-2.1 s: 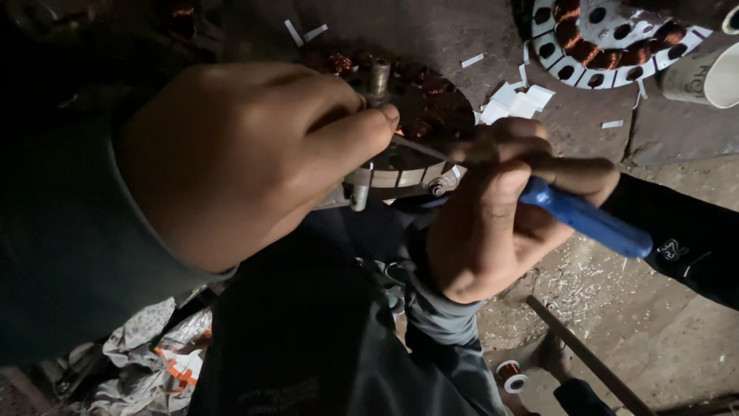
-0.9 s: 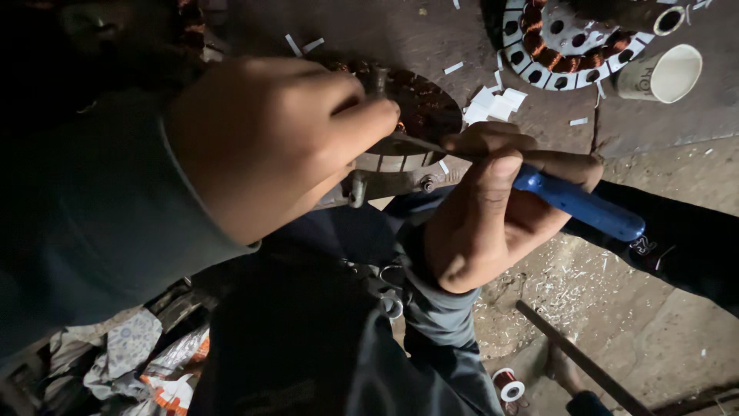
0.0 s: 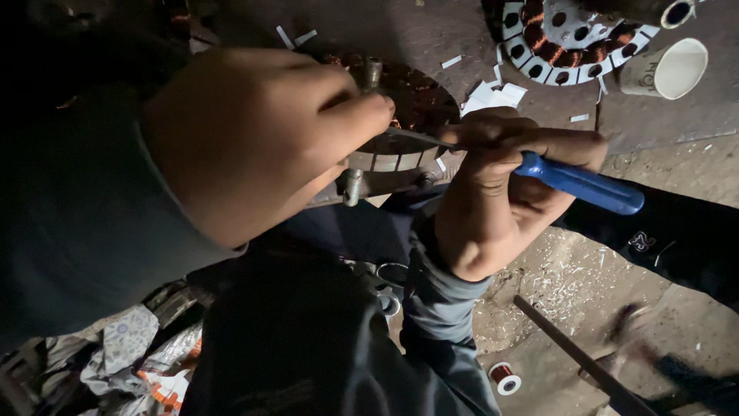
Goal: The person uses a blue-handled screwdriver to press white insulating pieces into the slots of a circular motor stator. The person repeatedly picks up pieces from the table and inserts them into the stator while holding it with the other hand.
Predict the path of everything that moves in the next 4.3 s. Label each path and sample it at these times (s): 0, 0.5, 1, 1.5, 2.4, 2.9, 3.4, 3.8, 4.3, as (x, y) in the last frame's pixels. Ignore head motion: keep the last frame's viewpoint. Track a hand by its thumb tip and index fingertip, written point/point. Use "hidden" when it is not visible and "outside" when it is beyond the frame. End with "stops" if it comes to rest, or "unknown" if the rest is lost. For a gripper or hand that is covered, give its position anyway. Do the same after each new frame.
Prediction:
copper-wound motor stator with shaft: (375, 118) (363, 129) (363, 131) (357, 146) (359, 183) (349, 181) (345, 141) (339, 119) (334, 109)
blue-handled screwdriver: (531, 164) (509, 173) (507, 168) (508, 182) (437, 281) (420, 226) (462, 318) (462, 294) (433, 300)
left hand: (352, 146)/(373, 104) (336, 157)/(357, 114) (330, 162)/(341, 119) (335, 174)/(340, 138) (337, 207)/(354, 167) (330, 202)/(334, 161) (325, 167)/(332, 128) (310, 152)/(321, 106) (309, 154)/(328, 101)
right hand: (600, 146)/(571, 155) (479, 154)/(503, 144) (485, 141)/(503, 136) (489, 175)/(518, 151) (407, 276)/(405, 266) (384, 221)/(386, 213) (449, 300)/(481, 301) (450, 263)/(492, 272) (432, 272)/(462, 294)

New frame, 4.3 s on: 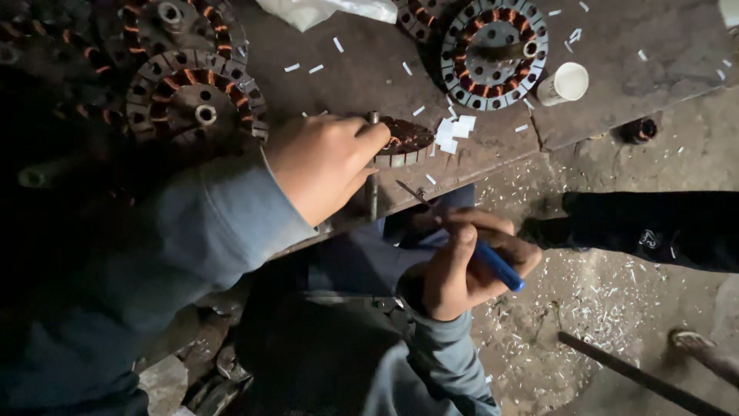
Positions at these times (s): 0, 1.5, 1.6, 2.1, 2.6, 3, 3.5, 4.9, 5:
copper-wound motor stator with shaft: (383, 142) (387, 149) (387, 149) (388, 155) (385, 152) (383, 149) (387, 163) (396, 168) (397, 171)
blue-handled screwdriver: (476, 246) (445, 236) (447, 237) (451, 237) (459, 247) (456, 242) (389, 241) (509, 209) (470, 207)
left hand: (371, 174)/(380, 138) (370, 176)/(380, 149) (369, 179)/(378, 150) (371, 182)/(378, 155) (361, 174)/(371, 152) (366, 172)/(391, 147) (365, 189)/(373, 157) (372, 214)/(390, 158) (376, 214)/(388, 156)
right hand: (469, 225)/(494, 238) (435, 211)/(479, 223) (420, 207)/(453, 212) (434, 213)/(463, 223) (452, 232)/(470, 240) (444, 229)/(458, 231) (385, 228)/(400, 198) (503, 205)/(498, 186) (470, 202)/(468, 187)

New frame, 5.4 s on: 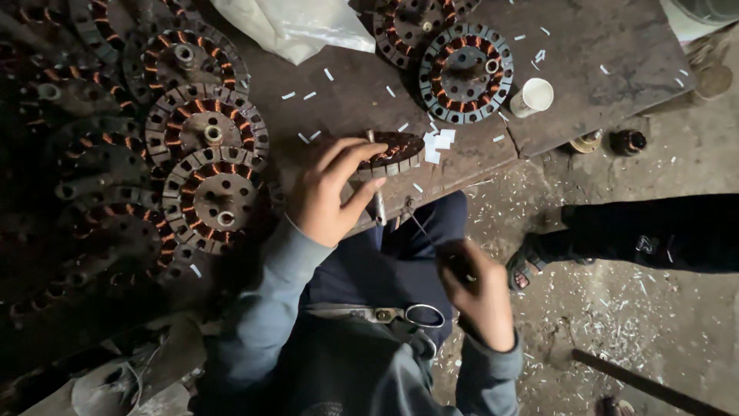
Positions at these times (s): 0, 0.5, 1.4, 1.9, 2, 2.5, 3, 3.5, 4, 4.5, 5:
blue-handled screwdriver: (439, 252) (424, 258) hidden hidden hidden hidden hidden hidden hidden hidden hidden
thin metal pick: hidden hidden (390, 201) (386, 196) (386, 196) (390, 197) (388, 191) hidden hidden hidden (465, 204)
left hand: (382, 179)/(380, 147) (366, 180)/(367, 150) (372, 179)/(375, 147) (367, 177)/(373, 145) (371, 176)/(376, 143) (374, 178)/(378, 149) (374, 178)/(379, 148) (383, 184)/(385, 152) (373, 181)/(383, 148) (367, 182)/(385, 147) (375, 180)/(383, 140)
right hand: (444, 264)/(445, 250) (424, 271)/(428, 239) (393, 216)/(394, 197) (395, 210)/(393, 198) (408, 240)/(406, 225) (397, 212)/(391, 203) (391, 202)/(383, 200) (466, 226)/(444, 244) (392, 186)/(403, 180) (396, 186)/(403, 185) (431, 195)/(439, 195)

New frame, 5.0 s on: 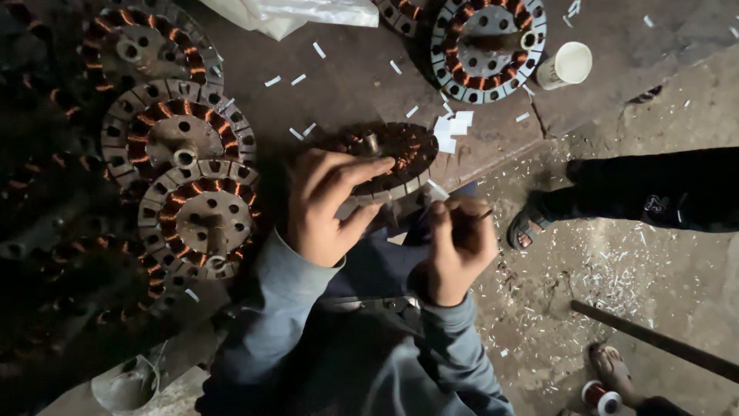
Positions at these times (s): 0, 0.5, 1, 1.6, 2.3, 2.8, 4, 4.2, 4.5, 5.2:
copper-wound motor stator with shaft: (381, 159) (380, 147) (390, 152) (398, 164) (408, 172) (397, 164) (411, 150) (413, 151) (413, 153) (401, 156)
thin metal pick: (480, 216) (503, 196) (486, 195) (488, 222) hidden hidden hidden hidden hidden hidden
white insulating piece: (438, 194) (454, 187) (435, 186) (432, 201) (427, 199) hidden hidden hidden hidden hidden
left hand: (377, 201)/(386, 161) (396, 202)/(387, 144) (378, 197)/(396, 153) (388, 202)/(394, 167) (363, 222)/(395, 161) (389, 174)/(386, 168) (399, 162)/(377, 163) (395, 161)/(386, 156) (397, 168)/(386, 157) (408, 160)/(400, 149)
right hand: (440, 205)/(450, 206) (460, 191)/(474, 189) (449, 194)/(445, 191) (435, 209)/(450, 203) (433, 208)/(449, 181) (424, 211)/(425, 178) (431, 201)/(443, 163) (430, 203)/(444, 164) (432, 204)/(440, 162) (434, 209)/(440, 165)

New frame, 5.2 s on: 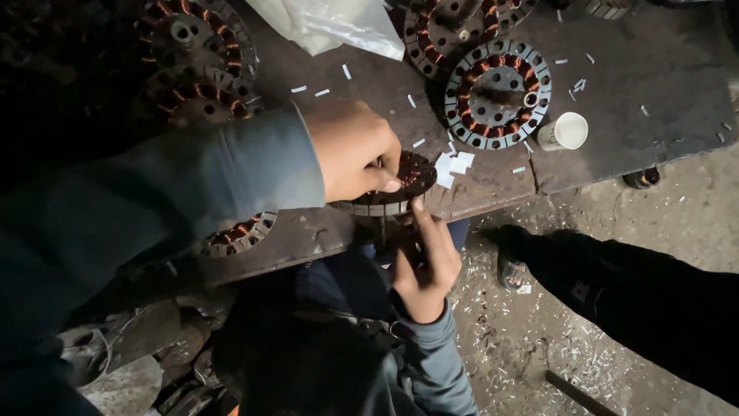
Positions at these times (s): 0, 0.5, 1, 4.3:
right hand: (409, 241)/(420, 199) (399, 237)/(405, 202) (394, 234)/(404, 201) (374, 274)/(392, 220)

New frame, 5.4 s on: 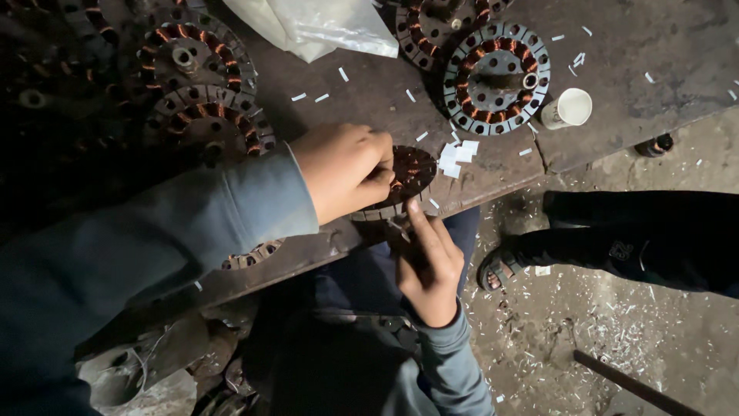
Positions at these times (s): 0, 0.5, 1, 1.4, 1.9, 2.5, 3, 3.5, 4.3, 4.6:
white insulating piece: hidden hidden hidden hidden hidden hidden hidden (408, 226) (412, 230) (403, 254)
left hand: (387, 183)/(377, 172) (390, 182)/(379, 170) (398, 184)/(385, 174) (399, 183)/(392, 175) (396, 182)/(390, 173) (389, 179)/(393, 174) (366, 195)/(389, 185) (364, 206)/(389, 173) (390, 213)/(388, 180) (390, 211)/(386, 182)
right hand: (405, 244)/(413, 198) (404, 245)/(413, 201) (407, 248)/(412, 200) (411, 251)/(414, 200) (403, 242)/(413, 197) (401, 238)/(414, 197) (402, 243)/(415, 195) (413, 234)/(430, 216) (426, 242)/(434, 235) (414, 262)/(422, 258)

